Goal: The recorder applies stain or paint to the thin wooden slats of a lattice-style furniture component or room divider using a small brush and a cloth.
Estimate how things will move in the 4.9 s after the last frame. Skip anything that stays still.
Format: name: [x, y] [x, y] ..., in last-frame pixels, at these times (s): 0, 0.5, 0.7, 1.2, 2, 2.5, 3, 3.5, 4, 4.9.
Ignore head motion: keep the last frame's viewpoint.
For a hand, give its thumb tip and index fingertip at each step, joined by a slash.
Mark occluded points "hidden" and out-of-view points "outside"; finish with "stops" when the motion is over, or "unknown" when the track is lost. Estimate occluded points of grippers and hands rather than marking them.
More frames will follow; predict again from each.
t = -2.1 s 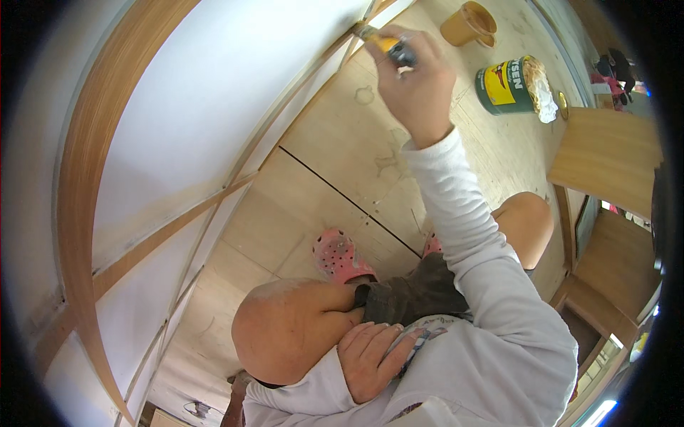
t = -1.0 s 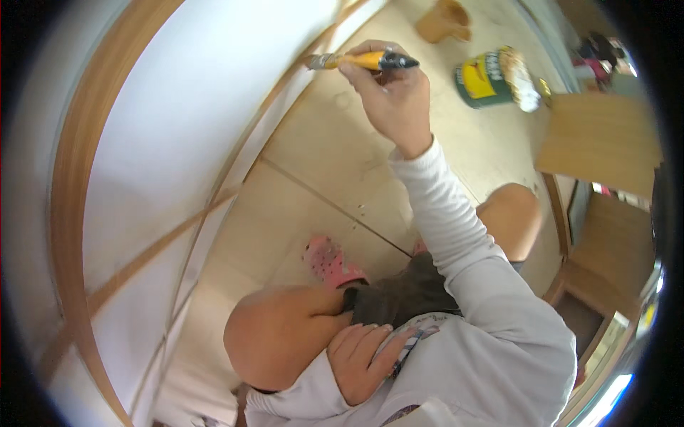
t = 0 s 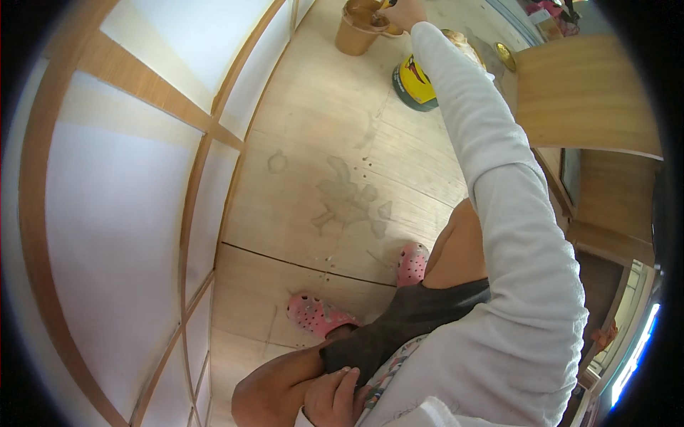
small paintbrush with yellow and black handle: [385, 6] [405, 5] [418, 13] [423, 48] [212, 223] [202, 221] [206, 246] [205, 250] [205, 252] [202, 324]
left hand: [368, 385]/[352, 371] [376, 384]/[364, 371] [384, 383]/[375, 369] [400, 383]/[394, 370] [390, 409]/[394, 392] [382, 414]/[386, 398] unknown
right hand: [382, 15]/[389, 10] [397, 7]/[403, 3] [412, 12]/[419, 10] [433, 52]/[426, 50] [206, 236]/[207, 206] [197, 233]/[196, 211] [203, 259]/[198, 243] [209, 250]/[193, 255] [200, 263]/[194, 251] [199, 324]/[189, 321]

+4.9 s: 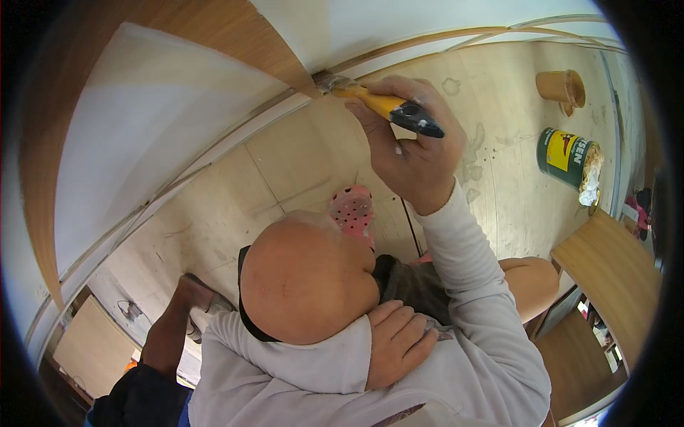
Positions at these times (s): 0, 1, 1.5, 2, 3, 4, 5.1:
small paintbrush with yellow and black handle: [376, 102] [440, 81] [545, 84] [575, 89] [578, 92] [592, 109] [390, 81]
left hand: [410, 350]/[435, 328] [403, 355]/[426, 334] [410, 347]/[435, 325] [403, 316]/[382, 301] [418, 337]/[440, 311] [439, 350]/[459, 327] [397, 362]/[421, 344]
right hand: [357, 100]/[378, 82] [423, 79]/[443, 65] [613, 113]/[618, 116] [579, 89]/[584, 93] [575, 90]/[581, 94] [593, 127]/[592, 120] [386, 87]/[399, 64]

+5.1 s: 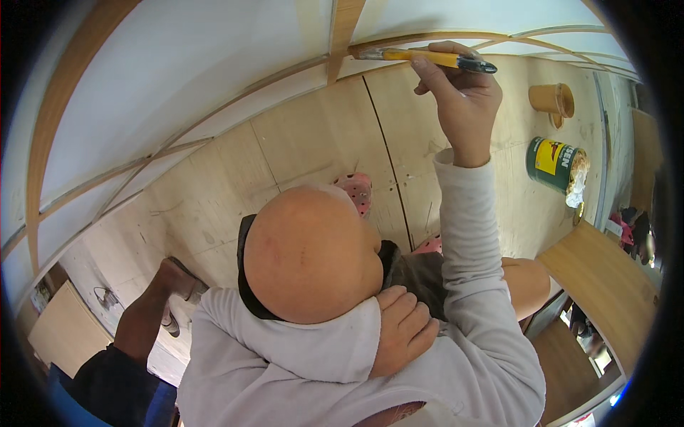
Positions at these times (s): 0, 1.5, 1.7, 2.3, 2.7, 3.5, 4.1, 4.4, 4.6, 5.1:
small paintbrush with yellow and black handle: [421, 57] [417, 84] [479, 64] [505, 116] [432, 224] [474, 234] [441, 302] [382, 330] [343, 328] [301, 312]
stained white cloth: [577, 178] [577, 178] [577, 178] [577, 178] [577, 178] [575, 148] [459, 77] [453, 55] [453, 55] [398, 56]
left hand: [406, 344]/[433, 321] [408, 341]/[434, 320] [408, 342]/[434, 321] [416, 332]/[442, 290] [409, 190]/[439, 209] [482, 219]/[476, 215] [433, 325]/[449, 306] [373, 358]/[394, 332] [335, 355]/[360, 331] [292, 336]/[320, 316]
right hand: [418, 60]/[430, 44] [425, 77]/[441, 64] [463, 65]/[476, 60] [489, 127]/[514, 116] [550, 205]/[562, 188] [586, 167]/[583, 156] [456, 60]/[460, 51] [457, 41]/[451, 42] [452, 40]/[447, 45] [380, 58]/[389, 49]

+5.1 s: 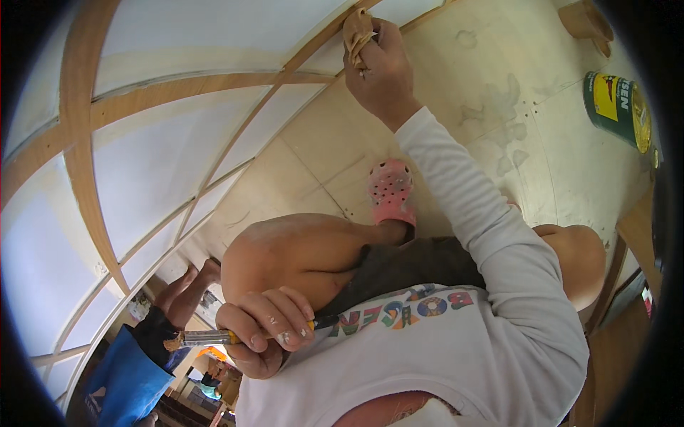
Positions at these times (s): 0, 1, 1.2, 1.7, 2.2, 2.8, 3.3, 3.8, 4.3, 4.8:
small paintbrush with yellow and black handle: [239, 336] [246, 333] [248, 340] [282, 198] [290, 228] [273, 292] [256, 301] [251, 300] [250, 295] [348, 296]
stained white cloth: [359, 41] [295, 92] [332, 103] [366, 181] [416, 57] [430, 15] [389, 27] [335, 44] [301, 93] [518, 99]
left hand: [228, 350]/[257, 340] [230, 352]/[260, 340] [235, 353]/[263, 341] [340, 181]/[304, 173] [344, 193]/[313, 194] [315, 275]/[279, 266] [307, 294]/[265, 285] [303, 293]/[256, 288] [305, 291]/[259, 284] [405, 327]/[380, 300]
right hand: [348, 49]/[351, 36] [303, 104]/[294, 86] [328, 94]/[319, 80] [344, 168]/[323, 131] [406, 13]/[390, 22] outside outside/[386, 6] [326, 37]/[342, 42] [299, 77]/[307, 68] [503, 71]/[508, 67]

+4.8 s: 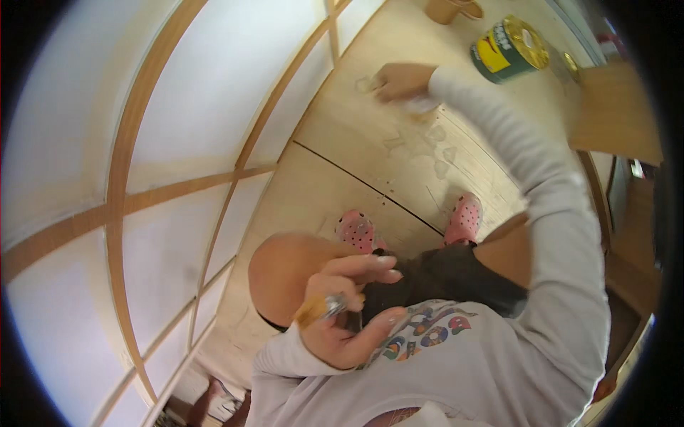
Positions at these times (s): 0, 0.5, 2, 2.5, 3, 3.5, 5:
small paintbrush with yellow and black handle: [338, 305] [377, 247] outside outside outside outside hidden
stained white cloth: [417, 108] hidden [545, 45] stops
left hand: [400, 315]/[361, 293] [395, 234]/[390, 227] [499, 213]/[513, 177] [479, 209]/[493, 177] [485, 209]/[497, 178] [483, 204]/[491, 176] [439, 170]/[442, 125]
right hand: [396, 94]/[400, 88] [552, 30]/[549, 20] outside outside [471, 1]/outside [512, 2]/outside unknown

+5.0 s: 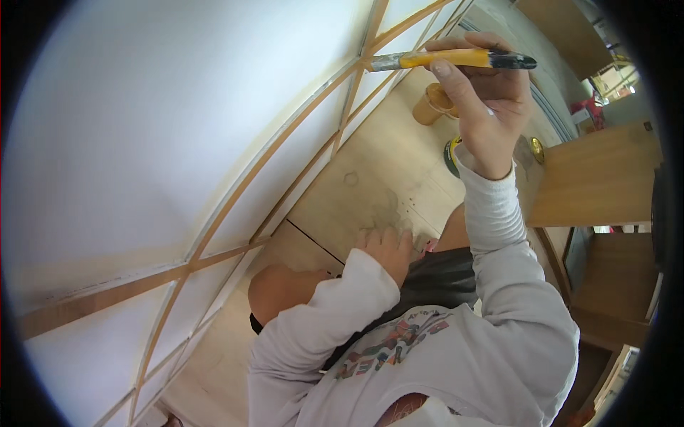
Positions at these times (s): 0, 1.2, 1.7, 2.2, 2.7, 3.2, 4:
small paintbrush with yellow and black handle: [449, 59] [380, 52] [379, 52] [150, 104] [226, 102] [341, 78] [395, 75]
left hand: [398, 258]/[403, 228] [377, 274]/[375, 238] [375, 272]/[374, 240] [314, 273]/[310, 241] [325, 255]/[323, 230] [320, 270]/[314, 238] [300, 291]/[299, 248]
right hand: [444, 64]/[467, 33] [371, 58]/[387, 11] [369, 57]/[380, 20] [162, 121]/[142, 86] [231, 100]/[222, 70] [414, 43]/[422, 38] [400, 69]/[403, 68]

